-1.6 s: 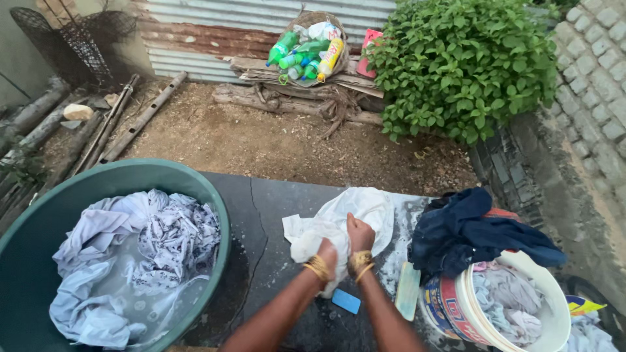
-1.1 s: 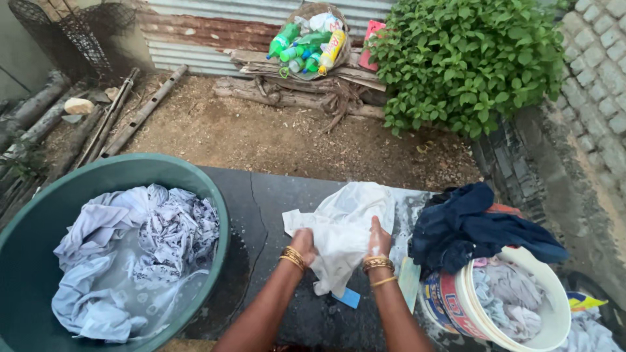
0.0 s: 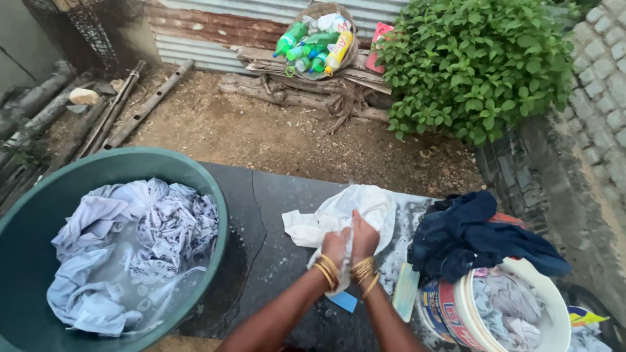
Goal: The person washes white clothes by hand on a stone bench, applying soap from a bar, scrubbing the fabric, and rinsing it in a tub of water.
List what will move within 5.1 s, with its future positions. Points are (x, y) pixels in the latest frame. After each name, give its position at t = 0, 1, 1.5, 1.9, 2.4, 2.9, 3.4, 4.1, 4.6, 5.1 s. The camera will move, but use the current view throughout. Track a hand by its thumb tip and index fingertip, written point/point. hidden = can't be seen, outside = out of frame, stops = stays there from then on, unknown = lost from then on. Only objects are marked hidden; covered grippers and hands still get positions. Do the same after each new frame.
white garment: (345, 225) (346, 225) (346, 225) (335, 234) (341, 230) (342, 228) (339, 230) (339, 234) stops
left hand: (347, 228)/(349, 243) (342, 220)/(345, 229) (339, 224)/(344, 238) (351, 222)/(357, 221) (353, 238)/(335, 217) (333, 228)/(336, 219) (330, 249)/(326, 239) (333, 269)/(322, 262) (317, 256)/(313, 250) (331, 261)/(322, 258)
right hand: (337, 228)/(335, 238) (327, 236)/(329, 241) (343, 229)/(340, 233) (361, 215)/(354, 222) (364, 205)/(358, 207) (379, 221)/(370, 211) (358, 237)/(355, 230) (335, 262)/(340, 258) (326, 267)/(331, 262) (338, 263)/(343, 266)

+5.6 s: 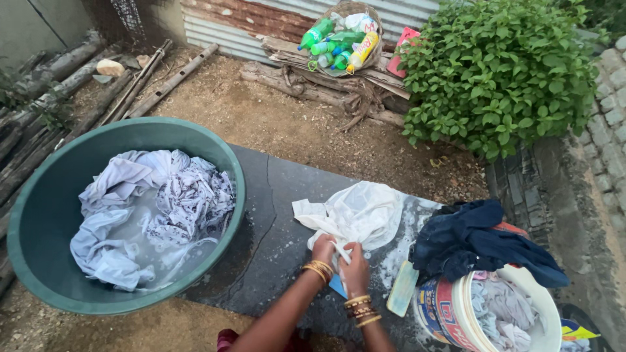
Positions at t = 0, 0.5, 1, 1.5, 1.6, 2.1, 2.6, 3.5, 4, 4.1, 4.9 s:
left hand: (333, 242)/(335, 238) (337, 247)/(332, 239) (339, 256)/(339, 252) (323, 242)/(321, 235) (331, 251)/(334, 239) (330, 248)/(328, 243) (351, 236)/(358, 238) (353, 226)/(351, 230) (347, 230)/(345, 221) (357, 247)/(350, 234) (345, 251)/(347, 236)
right hand: (342, 256)/(347, 249) (354, 258)/(353, 242) (351, 258)/(354, 252) (349, 261)/(351, 246) (361, 261)/(363, 249) (362, 264)/(365, 256) (365, 248)/(364, 235) (370, 238)/(368, 232) (369, 226)/(365, 231) (368, 222)/(363, 226) (366, 228)/(362, 233)

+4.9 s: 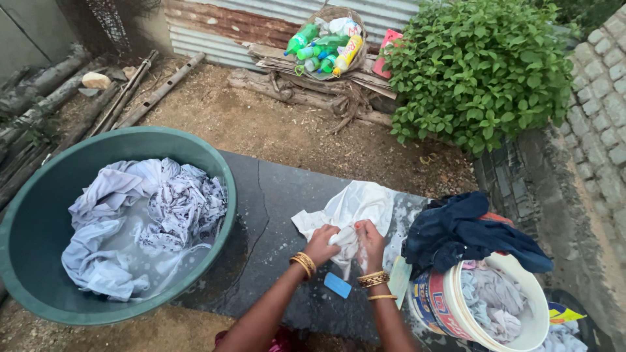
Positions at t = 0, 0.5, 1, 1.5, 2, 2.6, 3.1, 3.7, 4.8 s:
left hand: (339, 248)/(340, 234) (350, 248)/(346, 232) (335, 237)/(333, 237) (320, 246)/(320, 248) (319, 246)/(322, 244) (345, 253)/(327, 232) (328, 243)/(321, 221) (320, 250)/(318, 223) (327, 264)/(335, 239)
right hand: (358, 224)/(354, 229) (354, 225)/(351, 229) (360, 233)/(356, 227) (393, 226)/(385, 234) (346, 243)/(341, 244) (347, 234)/(354, 233) (364, 230)/(366, 230) (345, 242)/(344, 256) (340, 223)/(338, 224)

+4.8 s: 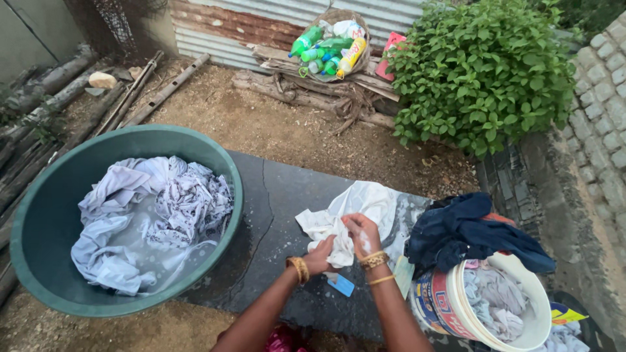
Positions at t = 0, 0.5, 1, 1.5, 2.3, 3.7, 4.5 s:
white garment: (350, 219) (352, 214) (349, 217) (328, 220) (222, 209) (229, 208) (221, 214)
left hand: (332, 259)/(340, 235) (333, 249)/(338, 230) (335, 240)/(339, 233) (287, 218)/(292, 219) (132, 199)/(138, 196) (174, 188)/(177, 185) (167, 193)/(181, 202)
right hand: (345, 219)/(343, 220) (351, 218)/(353, 222) (353, 212)/(352, 214) (345, 213)/(322, 213) (148, 181)/(142, 179) (150, 195)/(158, 197) (162, 186)/(176, 192)

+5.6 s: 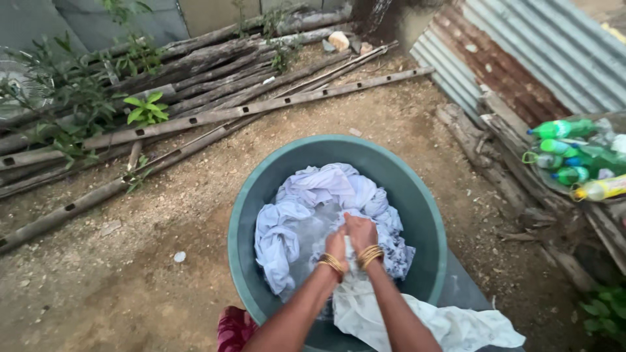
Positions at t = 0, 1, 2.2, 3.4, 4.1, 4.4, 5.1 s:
white garment: (386, 303) (371, 294) (396, 307) (409, 333) (407, 326) stops
left hand: (343, 225)/(353, 224) (287, 224)/(294, 239) (339, 217)/(356, 219) (389, 273)/(385, 260) (368, 256)/(365, 253) (385, 276)/(378, 278) (371, 276)/(368, 272)
right hand: (346, 217)/(348, 229) (330, 222)/(333, 232) (341, 232)/(340, 226) (418, 265)/(410, 261) (429, 286)/(422, 281) (423, 291)/(413, 284) (432, 300)/(428, 297)

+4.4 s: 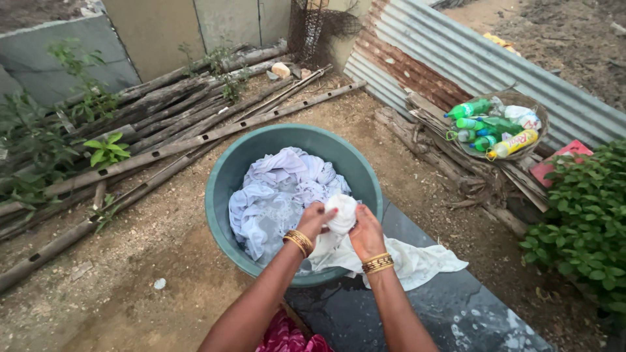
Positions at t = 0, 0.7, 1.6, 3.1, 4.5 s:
white garment: (357, 246) (358, 247) (362, 254) (382, 257) (362, 246)
left hand: (335, 209)/(331, 214) (325, 212)/(324, 212) (340, 222)/(337, 219) (375, 245)/(373, 233) (338, 220)/(339, 225)
right hand: (362, 208)/(355, 205) (367, 207)/(365, 207) (354, 222)/(352, 222) (407, 237)/(404, 236) (372, 209)/(371, 210)

